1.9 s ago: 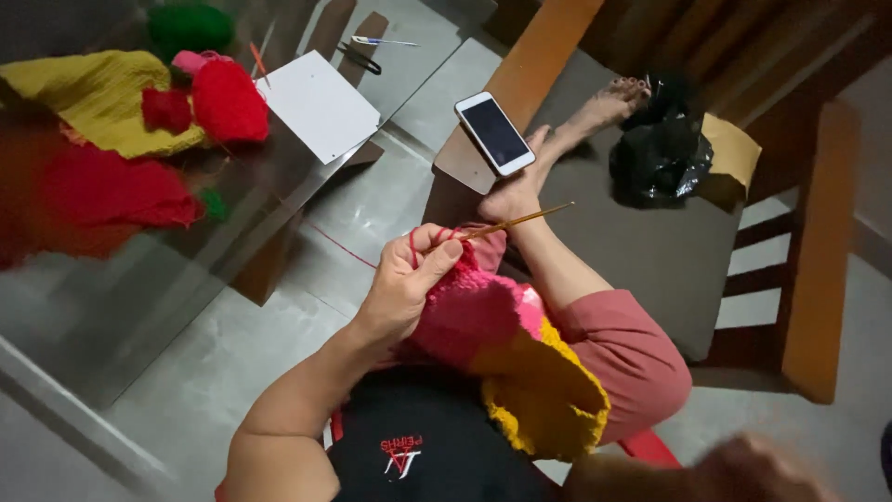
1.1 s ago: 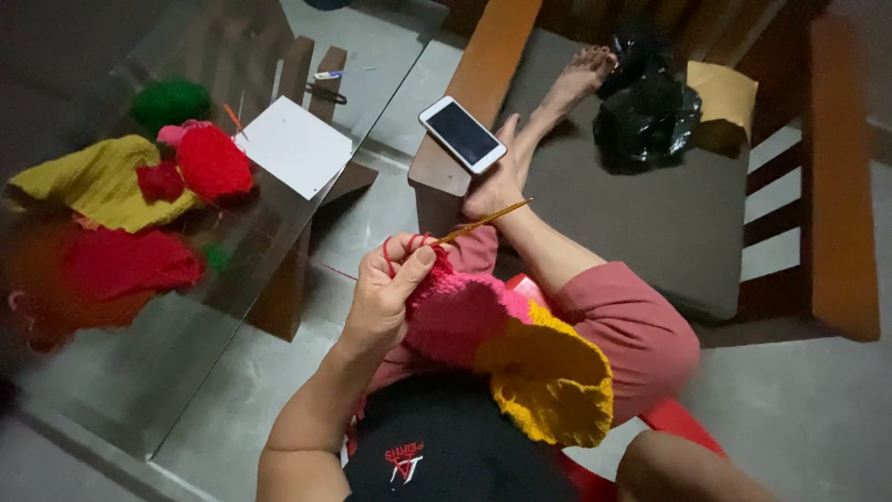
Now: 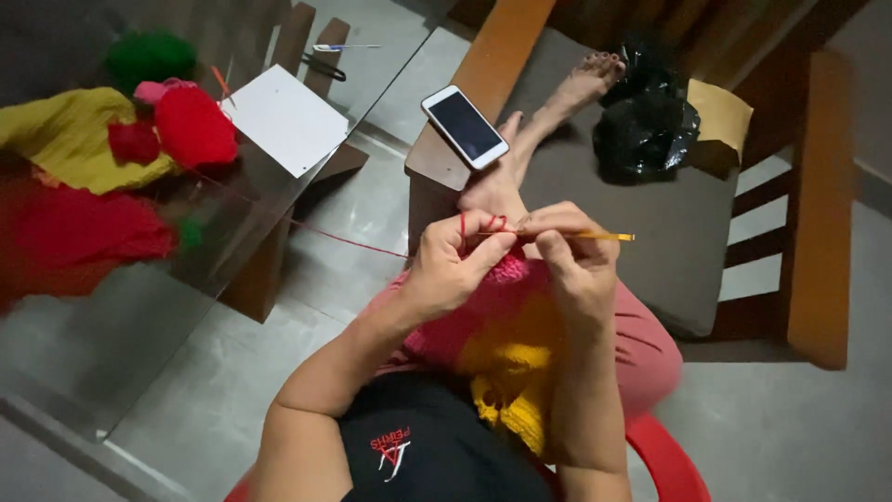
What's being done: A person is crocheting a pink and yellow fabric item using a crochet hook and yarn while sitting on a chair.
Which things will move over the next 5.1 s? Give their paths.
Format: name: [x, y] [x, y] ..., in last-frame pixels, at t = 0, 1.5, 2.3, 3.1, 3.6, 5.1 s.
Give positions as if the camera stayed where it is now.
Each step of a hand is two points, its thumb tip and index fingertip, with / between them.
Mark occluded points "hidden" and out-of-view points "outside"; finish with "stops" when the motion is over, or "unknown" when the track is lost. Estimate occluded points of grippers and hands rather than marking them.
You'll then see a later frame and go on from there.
gold crochet hook: [557, 234] [582, 241] [599, 262] [567, 239] [573, 233] [588, 237]
left hand: [513, 238]/[515, 235] [530, 241]/[521, 185] [489, 247]/[506, 209] [543, 268]/[525, 215] [474, 233]/[477, 235] [522, 291]/[526, 207]
right hand: [539, 236]/[527, 228] [595, 245]/[578, 230] [607, 265]/[586, 251] [577, 237]/[555, 233] [594, 221]/[574, 226] [613, 236]/[590, 231]

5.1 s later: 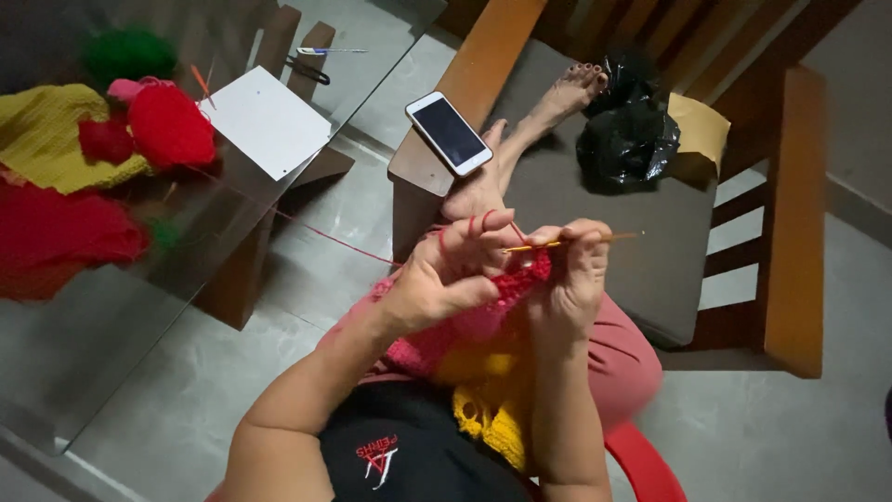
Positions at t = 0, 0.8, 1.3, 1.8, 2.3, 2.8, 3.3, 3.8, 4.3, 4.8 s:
gold crochet hook: [574, 241] [543, 270] [575, 264] [582, 263] [549, 264] [548, 274] [517, 271] [583, 265] [588, 266] [525, 273]
left hand: [507, 295]/[512, 210] [485, 265]/[482, 210] [497, 268]/[489, 216] [484, 260]/[469, 229] [504, 274]/[459, 179] [502, 279]/[466, 181] [486, 263]/[451, 189] [489, 286]/[451, 174] [489, 271]/[467, 173] [503, 280]/[478, 186]
right hand: [600, 241]/[576, 235] [514, 273]/[508, 258] [588, 268]/[560, 256] [598, 264]/[567, 263] [549, 261]/[530, 257] [531, 274]/[519, 263] [496, 256]/[491, 249] [586, 267]/[562, 262] [609, 271]/[577, 263] [518, 288]/[511, 269]

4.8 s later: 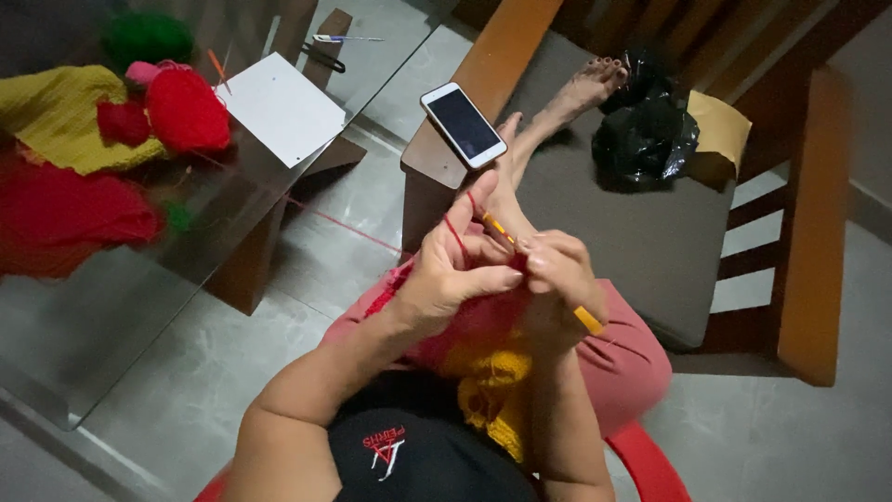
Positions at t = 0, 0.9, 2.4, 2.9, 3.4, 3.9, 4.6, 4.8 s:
gold crochet hook: [541, 271] [602, 287] [604, 283] [611, 260] [582, 266] [593, 258] [527, 286] [544, 294]
left hand: [517, 277]/[494, 181] [490, 289]/[505, 190] [522, 276]/[511, 197] [520, 299]/[519, 213] [516, 287]/[508, 201] [507, 285]/[507, 209] [510, 282]/[504, 203] [504, 284]/[500, 203]
right hand: [533, 286]/[526, 266] [607, 292]/[583, 277] [614, 286]/[593, 276] [628, 262]/[597, 252] [584, 272]/[570, 246] [610, 258]/[580, 253] [492, 275]/[512, 284] [526, 297]/[526, 280]

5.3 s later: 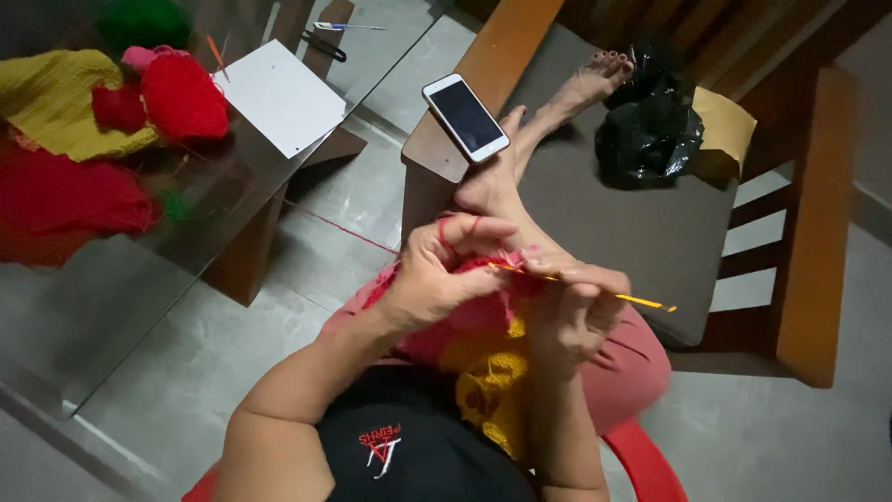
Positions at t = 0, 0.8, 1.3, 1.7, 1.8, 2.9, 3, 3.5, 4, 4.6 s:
gold crochet hook: [583, 287] [560, 286] [585, 290] [600, 300] [586, 295] [595, 319] [583, 295] [570, 289] [590, 297] [581, 294]
pink and yellow crocheted fabric: [471, 337] [475, 346] [473, 342] [474, 338] [471, 340] [455, 352] [461, 346] [470, 327] [480, 329] [478, 327]
left hand: [515, 277]/[516, 223] [533, 286]/[541, 271] [500, 272]/[483, 172] [497, 263]/[486, 175] [498, 274]/[494, 193] [526, 309]/[479, 320] [531, 289]/[539, 291] [522, 264]/[527, 250] [537, 266]/[543, 250] [541, 304]/[531, 215]
right hand: [590, 287]/[560, 282] [550, 287]/[543, 276] [585, 289]/[563, 275] [604, 304]/[577, 294] [578, 288]/[558, 288] [527, 372]/[546, 324] [518, 314]/[540, 280] [534, 291]/[546, 270] [567, 286]/[558, 278] [594, 293]/[570, 287]

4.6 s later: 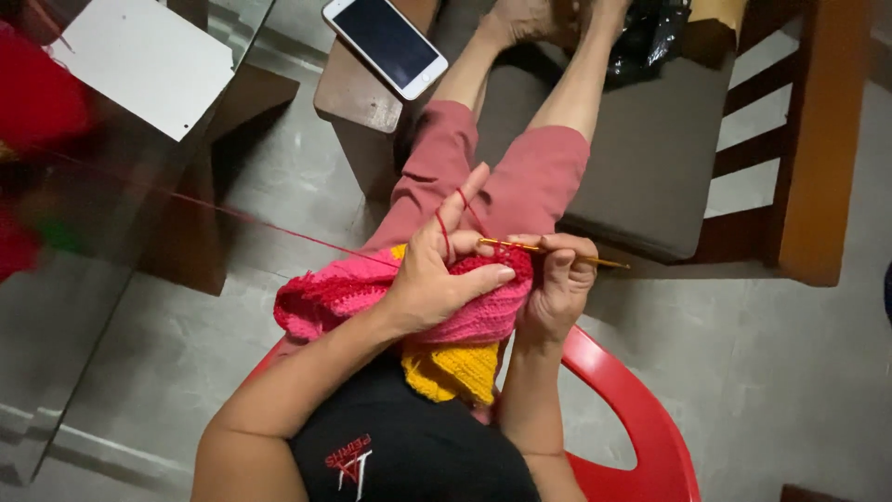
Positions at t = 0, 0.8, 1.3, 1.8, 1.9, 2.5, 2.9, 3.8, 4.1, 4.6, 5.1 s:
gold crochet hook: [555, 252] [552, 262] [578, 280] [585, 286] [583, 287] [572, 273] [560, 256] [575, 274] [548, 262] [533, 216] [476, 133]
pink and yellow crocheted fabric: [439, 318] [441, 323] [442, 327] [438, 328] [438, 330] [437, 337] [442, 330] [434, 335] [431, 322] [428, 309] [401, 317]
left hand: [508, 278]/[481, 170] [509, 265]/[491, 179] [498, 275]/[499, 195] [480, 281]/[504, 232] [485, 285]/[505, 232] [488, 304]/[515, 236] [508, 288]/[501, 203] [486, 304]/[515, 241] [505, 289]/[502, 214] [448, 233]/[456, 222] [406, 167]/[408, 151]
right hand: [568, 253]/[542, 244] [563, 267]/[543, 252] [590, 284]/[563, 268] [605, 294]/[575, 282] [602, 296]/[571, 286] [592, 270]/[565, 269] [578, 253]/[556, 249] [599, 277]/[569, 270] [560, 262]/[537, 255] [442, 353]/[475, 225] [481, 362]/[467, 354]

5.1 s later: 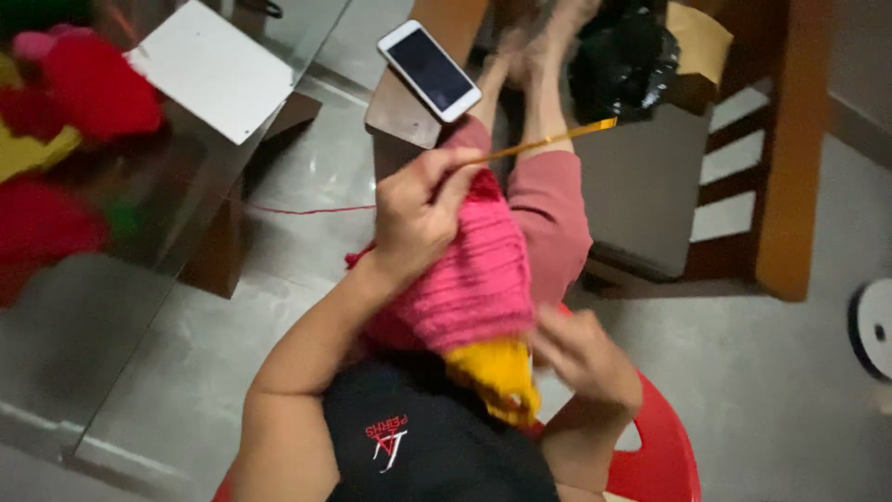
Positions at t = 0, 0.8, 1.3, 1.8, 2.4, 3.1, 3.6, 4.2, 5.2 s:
gold crochet hook: [537, 144] [622, 278] [630, 228] [662, 217] [647, 220] [617, 257] [618, 247] [663, 282] [637, 249]
pink and yellow crocheted fabric: [463, 293] [470, 369] [487, 349] [512, 333] [511, 330] [500, 330] [498, 329] [522, 328] [487, 321]
left hand: [475, 169]/[480, 155] [538, 269]/[552, 260] [543, 233]/[555, 230] [583, 218]/[593, 212] [574, 219]/[581, 213] [566, 243]/[579, 218] [533, 262]/[533, 161] [616, 273]/[651, 190] [536, 243]/[572, 175]
right hand: [520, 341]/[506, 335] [511, 293]/[537, 252] outside unknown

